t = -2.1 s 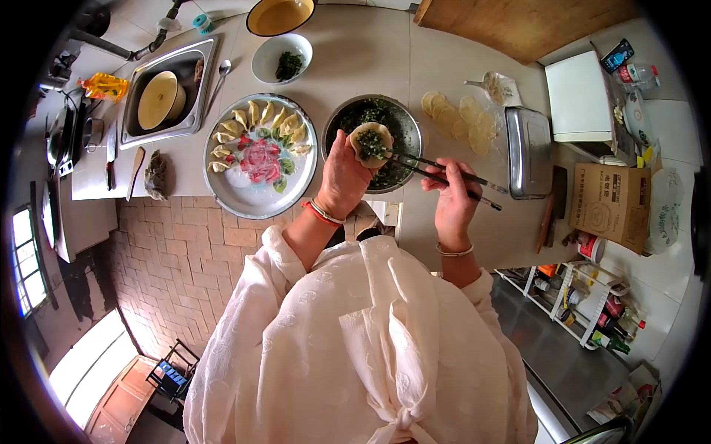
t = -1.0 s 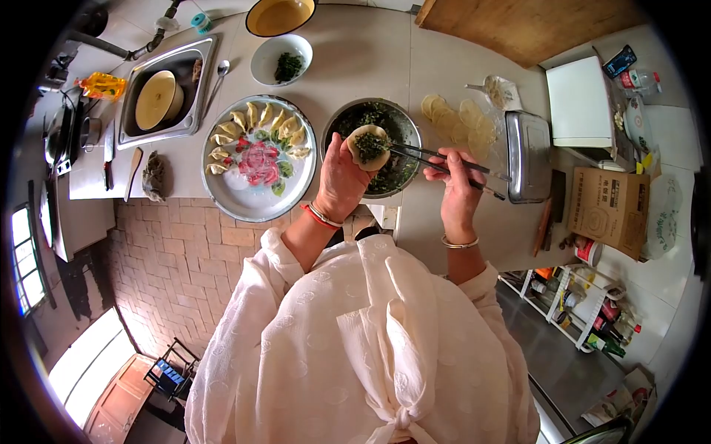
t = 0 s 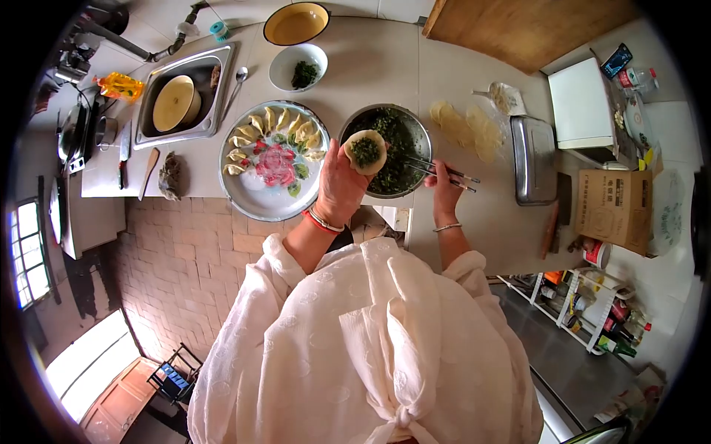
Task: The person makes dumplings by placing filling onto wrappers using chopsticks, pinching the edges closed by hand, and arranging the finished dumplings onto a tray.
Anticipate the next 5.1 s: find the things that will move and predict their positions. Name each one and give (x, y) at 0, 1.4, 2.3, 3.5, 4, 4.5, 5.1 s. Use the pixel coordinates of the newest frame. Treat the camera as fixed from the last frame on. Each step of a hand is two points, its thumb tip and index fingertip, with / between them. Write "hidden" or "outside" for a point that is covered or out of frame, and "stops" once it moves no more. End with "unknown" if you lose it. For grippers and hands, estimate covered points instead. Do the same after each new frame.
dumpling wrapper with green filling: (364, 152) (432, 192) (464, 193) (466, 200) (469, 198) (492, 215) (478, 224)
left hand: (333, 137)/(369, 132) (442, 203)/(447, 181) (448, 175)/(467, 181) (461, 194)/(470, 186) (469, 197)/(473, 194) (494, 214)/(514, 197) (484, 213)/(491, 204)
right hand: (438, 161)/(436, 162) (451, 193)/(457, 192) (469, 211)/(479, 203) (486, 213)/(490, 215) (480, 207)/(487, 204) (501, 214)/(495, 214) (489, 221)/(492, 221)

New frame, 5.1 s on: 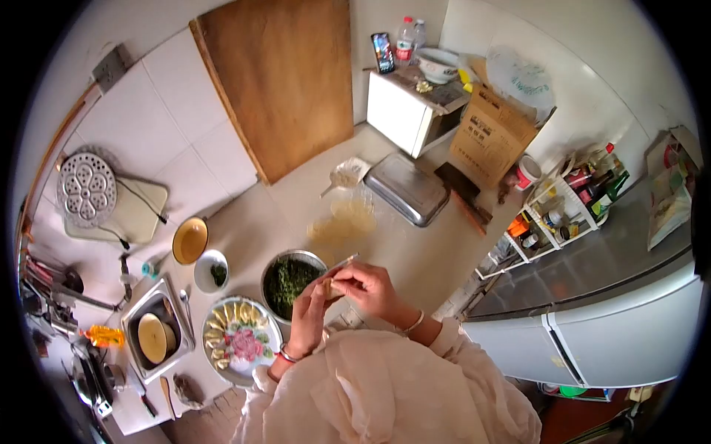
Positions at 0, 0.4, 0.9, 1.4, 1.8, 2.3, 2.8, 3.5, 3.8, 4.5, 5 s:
dumpling wrapper with green filling: (331, 290) (328, 283) (333, 288) (319, 286) (308, 283) (293, 280) (304, 284) (312, 290) (318, 291) (302, 284) (297, 287)
left hand: (321, 283)/(335, 271) (321, 286)/(333, 268) (323, 281)/(344, 269) (322, 290)/(343, 286) (309, 283)/(324, 277) (279, 284)/(292, 256) (307, 291)/(296, 258) (323, 293)/(307, 255) (330, 296)/(319, 259) (306, 291)/(302, 252) (308, 295)/(291, 253)
right hand: (337, 282)/(340, 280) (332, 282)/(334, 279) (332, 281)/(326, 271) (324, 291)/(316, 289) (314, 282)/(306, 280) (322, 270)/(318, 266) (316, 272)/(319, 272) (323, 284)/(315, 273) (327, 278)/(322, 279) (331, 270)/(327, 265) (317, 280)/(311, 272)

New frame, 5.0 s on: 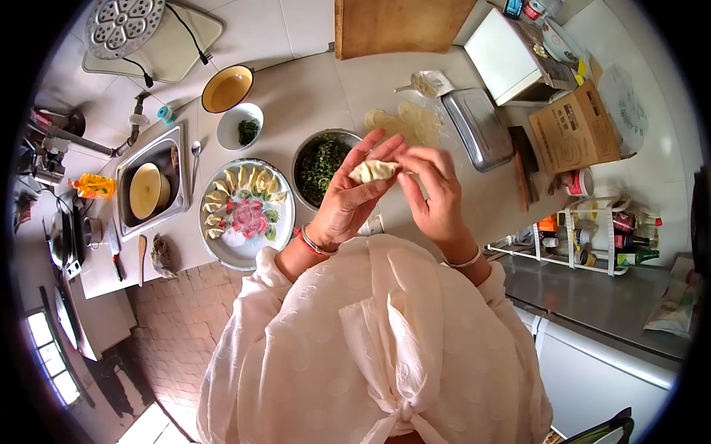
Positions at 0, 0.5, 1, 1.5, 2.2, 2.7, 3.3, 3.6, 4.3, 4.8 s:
dumpling wrapper with green filling: (374, 171) (367, 186) (347, 192) (343, 189) (320, 197) (279, 228) (270, 214) (276, 211) stops
left hand: (386, 185)/(381, 128) (382, 196)/(382, 147) (366, 197)/(353, 146) (357, 197)/(335, 144) (337, 201)/(317, 158) (283, 228)/(278, 203) (273, 221)/(271, 211) (278, 215)/(275, 208) (283, 215)/(279, 206) (278, 222)/(265, 213)
right hand: (403, 173)/(402, 160) (383, 177)/(375, 175) (353, 186)/(348, 180) (336, 185)/(331, 172) (315, 187)/(313, 186) (283, 220)/(266, 214) (276, 218)/(276, 213) (286, 214)/(281, 210) (358, 205)/(354, 201) (413, 152)/(413, 153)

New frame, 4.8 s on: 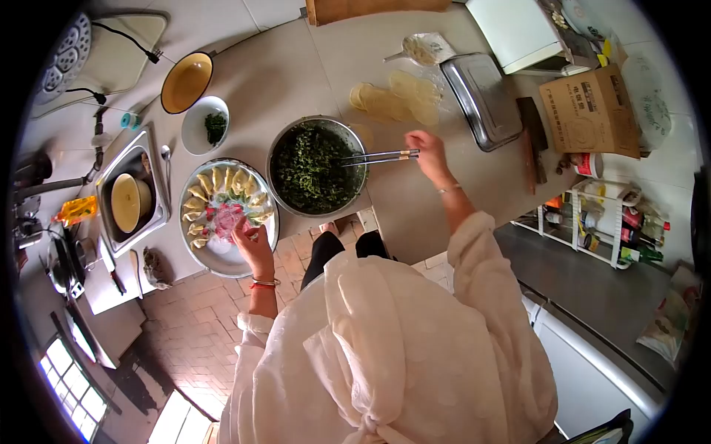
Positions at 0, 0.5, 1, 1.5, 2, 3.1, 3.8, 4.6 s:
round dumpling wrapper: hidden hidden hidden hidden (408, 152) (430, 182) (448, 193) (453, 177)
round dumpling wrapper: hidden hidden hidden hidden (400, 152) (419, 177) (420, 182) (426, 189)
round dumpling wrapper: hidden hidden hidden hidden (416, 153) (441, 187) (445, 192) (449, 198)
left hand: (261, 227)/(246, 219) (301, 242)/(296, 233) (327, 245)/(326, 238) (314, 208)/(319, 204) (319, 196)/(321, 187) (434, 193)/(438, 178) (434, 192)/(441, 182) (444, 194)/(447, 192)
right hand: (408, 137)/(408, 136) (373, 132)/(373, 128) (365, 124)/(366, 122) (355, 132)/(355, 133) (427, 149)/(421, 152) (435, 205)/(447, 194) (473, 191)/(469, 194) (452, 199)/(446, 199)

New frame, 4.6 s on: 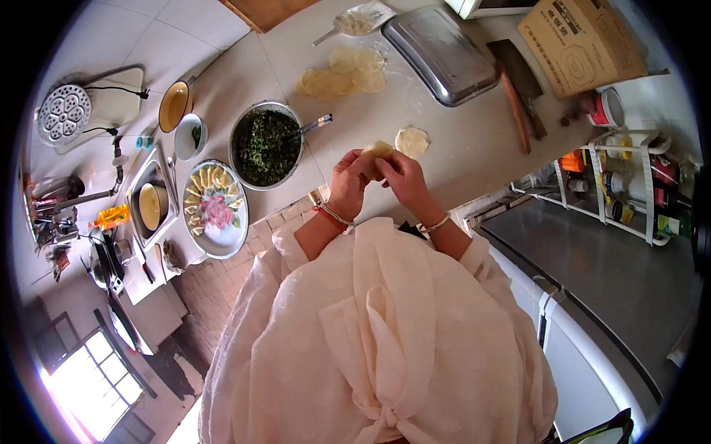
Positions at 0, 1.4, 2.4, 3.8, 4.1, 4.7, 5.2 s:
pair of dark chopsticks: (309, 128) (309, 128) (293, 130) (296, 125) (303, 135) (305, 128) (253, 175)
round dumpling wrapper: (375, 158) (359, 155) stops
round dumpling wrapper: (375, 160) (377, 168) (252, 208) (246, 196) (246, 196) (242, 175) (246, 153)
left hand: (366, 156)/(373, 154) (344, 163)/(340, 155) (245, 205)/(259, 189) (231, 191)/(250, 183) (232, 192)/(248, 183) (224, 174)/(240, 161) (228, 153)/(244, 138)
right hand: (378, 161)/(377, 162) (398, 161)/(395, 154) (303, 127)/(307, 115) (293, 122)/(294, 124) (308, 123)/(305, 128) (316, 114)/(312, 117) (259, 172)/(248, 164)

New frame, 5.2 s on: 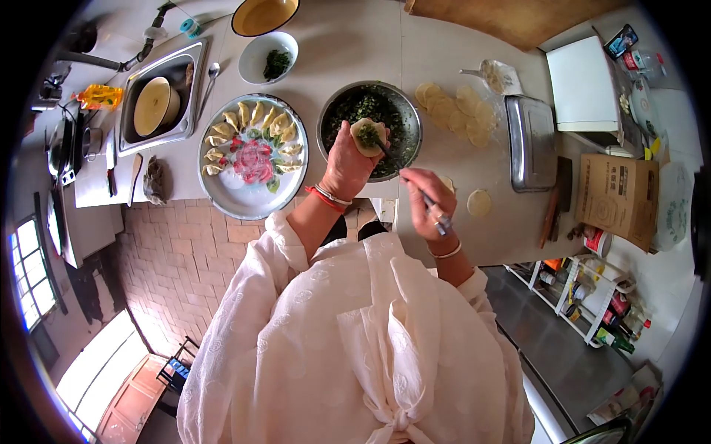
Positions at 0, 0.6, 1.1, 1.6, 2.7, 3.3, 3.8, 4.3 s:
pair of dark chopsticks: (413, 189) (418, 178) (421, 168) (430, 167) (440, 157) (443, 153) (446, 154) (449, 168)
round dumpling wrapper: (368, 137) (361, 137) (357, 135) (359, 133) (352, 137) (359, 137) (360, 126) (361, 121)
left hand: (344, 121)/(374, 120) (336, 124)/(367, 121) (332, 123)/(362, 117) (331, 117)/(365, 113) (322, 120)/(359, 116) (327, 119)/(368, 116) (326, 108)/(365, 102) (329, 101)/(370, 97)
right hand: (408, 183)/(407, 171) (428, 175)/(417, 167) (443, 166)/(430, 157) (452, 167)/(439, 155) (476, 155)/(459, 148) (472, 146)/(456, 141) (475, 154)/(461, 145) (459, 163)/(448, 153)

